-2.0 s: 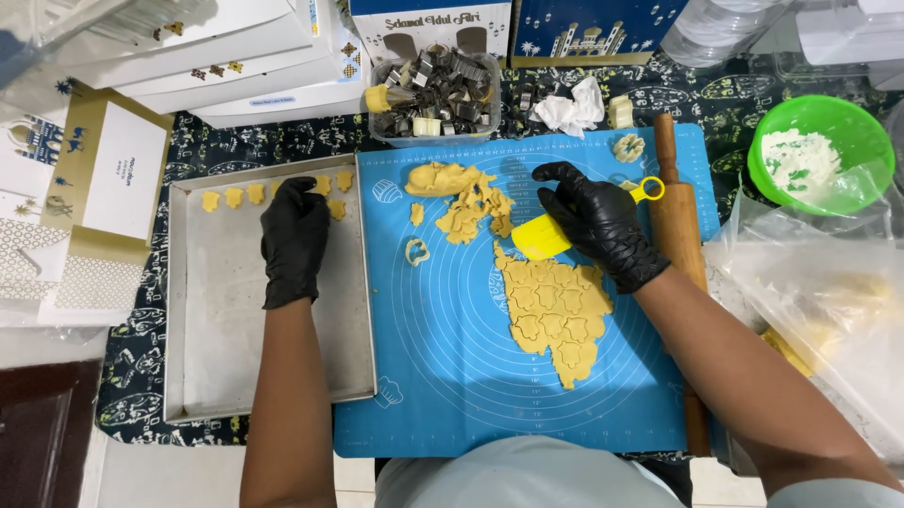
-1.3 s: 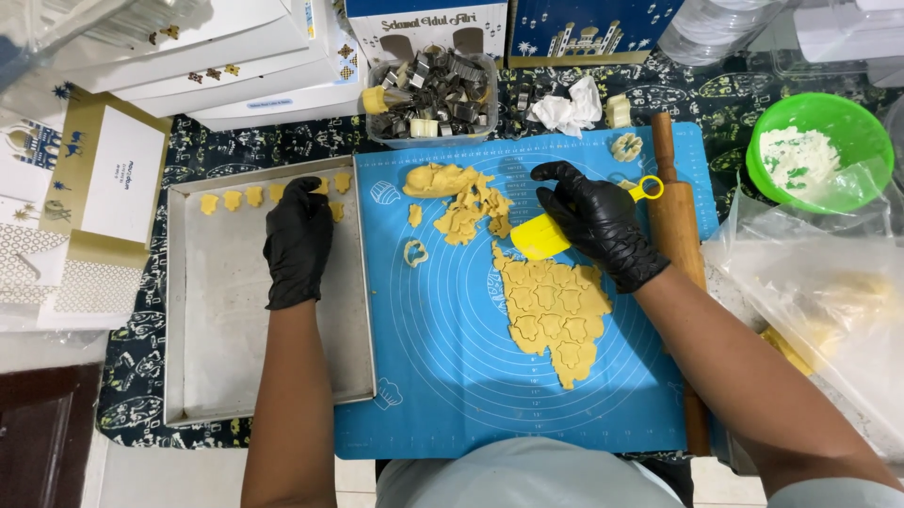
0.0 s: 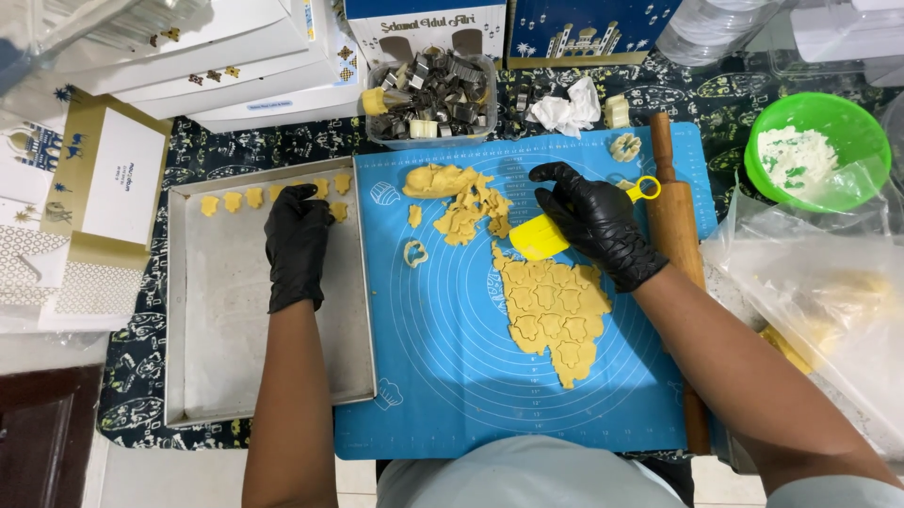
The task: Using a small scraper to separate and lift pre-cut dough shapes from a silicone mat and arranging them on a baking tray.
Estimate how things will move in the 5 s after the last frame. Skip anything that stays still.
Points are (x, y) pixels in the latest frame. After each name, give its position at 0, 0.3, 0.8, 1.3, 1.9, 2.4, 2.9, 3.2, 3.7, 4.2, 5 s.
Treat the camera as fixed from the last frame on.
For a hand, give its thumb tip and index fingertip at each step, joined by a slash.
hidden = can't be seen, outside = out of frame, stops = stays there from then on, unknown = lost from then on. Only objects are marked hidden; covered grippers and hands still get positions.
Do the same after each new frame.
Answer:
yellow plastic scraper: (586, 217) (587, 218) (587, 216) (585, 214) (605, 190) (630, 187) (634, 191) (624, 204) (620, 216) (632, 198) (605, 194)
flower-shaped dough cutout: (586, 275) (586, 275) (586, 275) (586, 275) (586, 275) (586, 275) (586, 275) (586, 275) (583, 277) (593, 257) (540, 224)
left hand: (321, 208)/(314, 189) (323, 207)/(316, 187) (328, 204)/(320, 183) (328, 202)/(322, 183) (473, 203)/(481, 193) (465, 206)/(475, 184) (461, 199)/(470, 182) (457, 199)/(468, 183) (463, 202)/(472, 184) (465, 202)/(473, 185) (506, 220)/(517, 192)
right hand: (545, 196)/(540, 177) (545, 197)/(544, 175) (546, 196)/(543, 175) (545, 192)/(545, 173) (554, 195)/(561, 189) (578, 188)/(577, 192) (596, 205)/(594, 201) (589, 222)/(586, 220) (578, 244)/(575, 232) (589, 219)/(590, 211) (560, 177)/(572, 186)

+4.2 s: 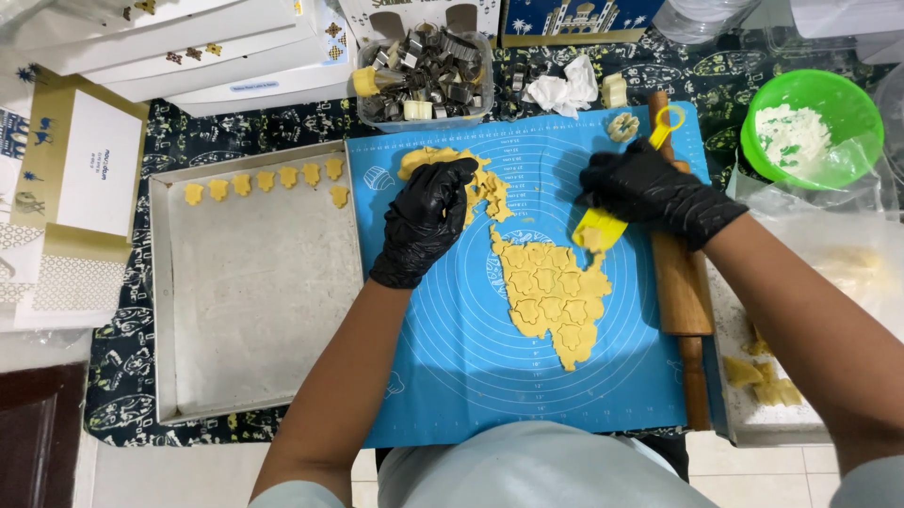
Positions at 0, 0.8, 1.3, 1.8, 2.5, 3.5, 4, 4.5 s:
yellow plastic scraper: (630, 179) (607, 174) (620, 168) (627, 171) (619, 177) stops
flower-shaped dough cutout: (593, 238) (543, 206) (543, 204) (540, 204) (534, 214) (313, 203) stops
left hand: (466, 185)/(473, 167) (509, 202)/(519, 173) (524, 212)/(529, 177) (509, 208)/(522, 181) (526, 218)/(522, 190) (317, 209)/(300, 192) (318, 199)/(306, 188) (302, 200)/(297, 190)
right hand: (588, 201)/(588, 193) (561, 157)/(574, 166) (569, 147)/(577, 158) (567, 161)/(585, 154) (552, 196)/(563, 154) (564, 171)/(560, 147) stops

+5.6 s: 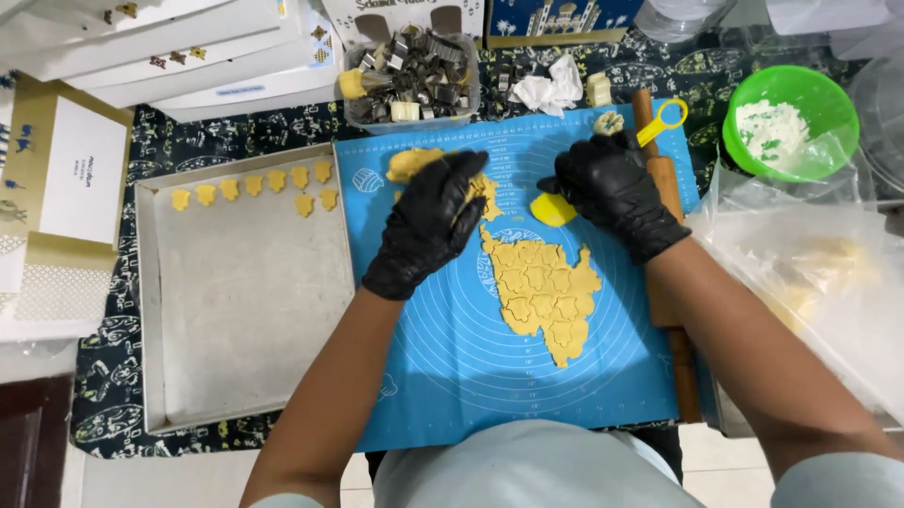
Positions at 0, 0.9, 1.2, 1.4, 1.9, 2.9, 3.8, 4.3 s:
yellow plastic scraper: (610, 162) (606, 171) (594, 182) (590, 186) (583, 192) (588, 176) (585, 177) (580, 180)
flower-shaped dough cutout: (552, 255) (552, 255) (552, 255) (552, 255) (549, 254) (531, 222) (528, 227) (526, 233)
left hand: (481, 194)/(484, 153) (470, 194)/(466, 151) (471, 195)/(467, 153) (472, 196)/(469, 156) (473, 197)/(472, 156) (513, 218)/(515, 187) (506, 213)/(511, 191) (507, 225)/(520, 201)
right hand: (551, 181)/(563, 175) (550, 201)/(563, 196) (545, 216)/(553, 210) (542, 221)/(554, 212) (538, 223)/(554, 219) (541, 182)/(547, 188) (535, 185)/(541, 192) (531, 198)/(547, 203)

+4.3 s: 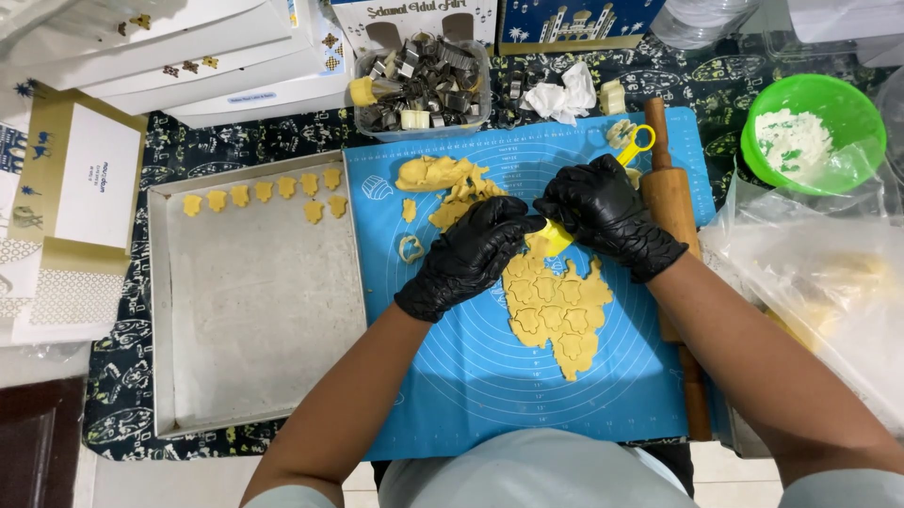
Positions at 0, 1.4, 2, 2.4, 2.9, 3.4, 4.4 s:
yellow plastic scraper: (593, 190) (596, 187) (601, 179) (614, 172) stops
flower-shaped dough cutout: (537, 244) (541, 241) (529, 222) (527, 219) (472, 190) (277, 211) (288, 212)
left hand: (518, 237)/(531, 213) (510, 224)/(517, 197) (507, 222)/(512, 188) (510, 221)/(510, 192) (481, 197)/(481, 170) (276, 213)/(260, 200) (270, 211)/(269, 204)
right hand: (542, 208)/(558, 213) (547, 205)/(552, 206) (543, 200)/(548, 183) (551, 201)/(560, 171) (556, 186)/(558, 163) (556, 185)/(554, 161) (562, 185)/(567, 156)

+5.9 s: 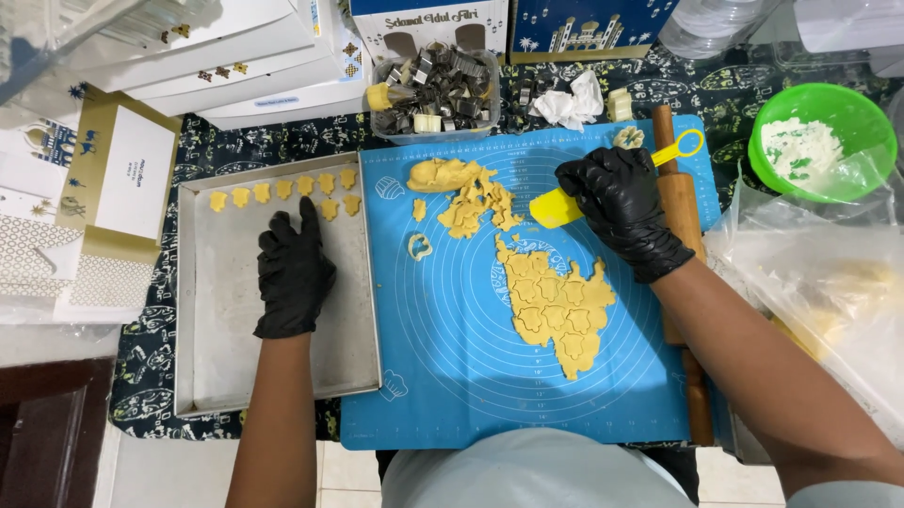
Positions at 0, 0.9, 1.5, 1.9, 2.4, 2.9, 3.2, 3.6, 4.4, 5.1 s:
yellow plastic scraper: (617, 178) (617, 177) (615, 177) (618, 179) (615, 184) (601, 194) (598, 196) (595, 197) (597, 200) (590, 210)
left hand: (314, 251)/(305, 204) (312, 250)/(290, 198) (313, 227)/(279, 196) (317, 224)/(296, 163) (482, 203)/(496, 156) (477, 199)/(493, 159) (483, 207)/(496, 163) (489, 211)/(497, 165) (487, 211)/(498, 167) (490, 219)/(496, 175)
right hand: (575, 188)/(568, 163) (568, 184)/(570, 164) (570, 193)/(568, 174) (571, 190)/(570, 170) (565, 203)/(568, 184) (551, 225)/(548, 198) (548, 221)/(549, 203) (549, 213)/(544, 199) (546, 234)/(541, 212) (539, 227)/(532, 207)

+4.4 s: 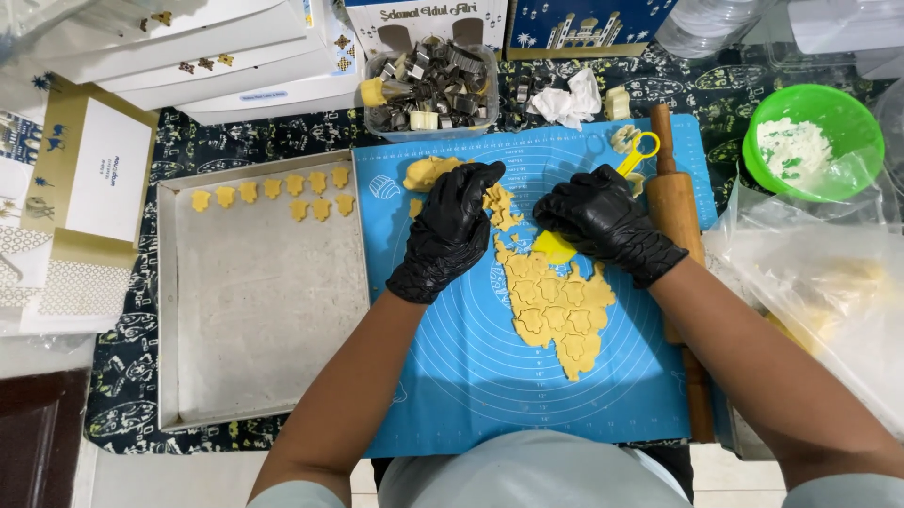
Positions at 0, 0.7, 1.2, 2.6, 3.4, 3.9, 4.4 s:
yellow plastic scraper: (596, 198) (589, 208) (588, 208) (610, 185) (618, 181) (601, 199) (588, 210)
flower-shaped dough cutout: (537, 264) (536, 264) (537, 264) (541, 225) (529, 228) (517, 210) (522, 209)
left hand: (488, 209)/(502, 164) (491, 217)/(498, 172) (490, 214)/(499, 172) (519, 223)/(527, 198) (525, 226)/(522, 203) (516, 216)/(512, 192) (518, 225)/(516, 197)
right hand: (545, 232)/(540, 210) (538, 225)/(530, 204) (538, 236)/(531, 208) (560, 184)/(562, 170) (561, 184)/(571, 173) (544, 205)/(543, 194) (528, 230)/(543, 220)

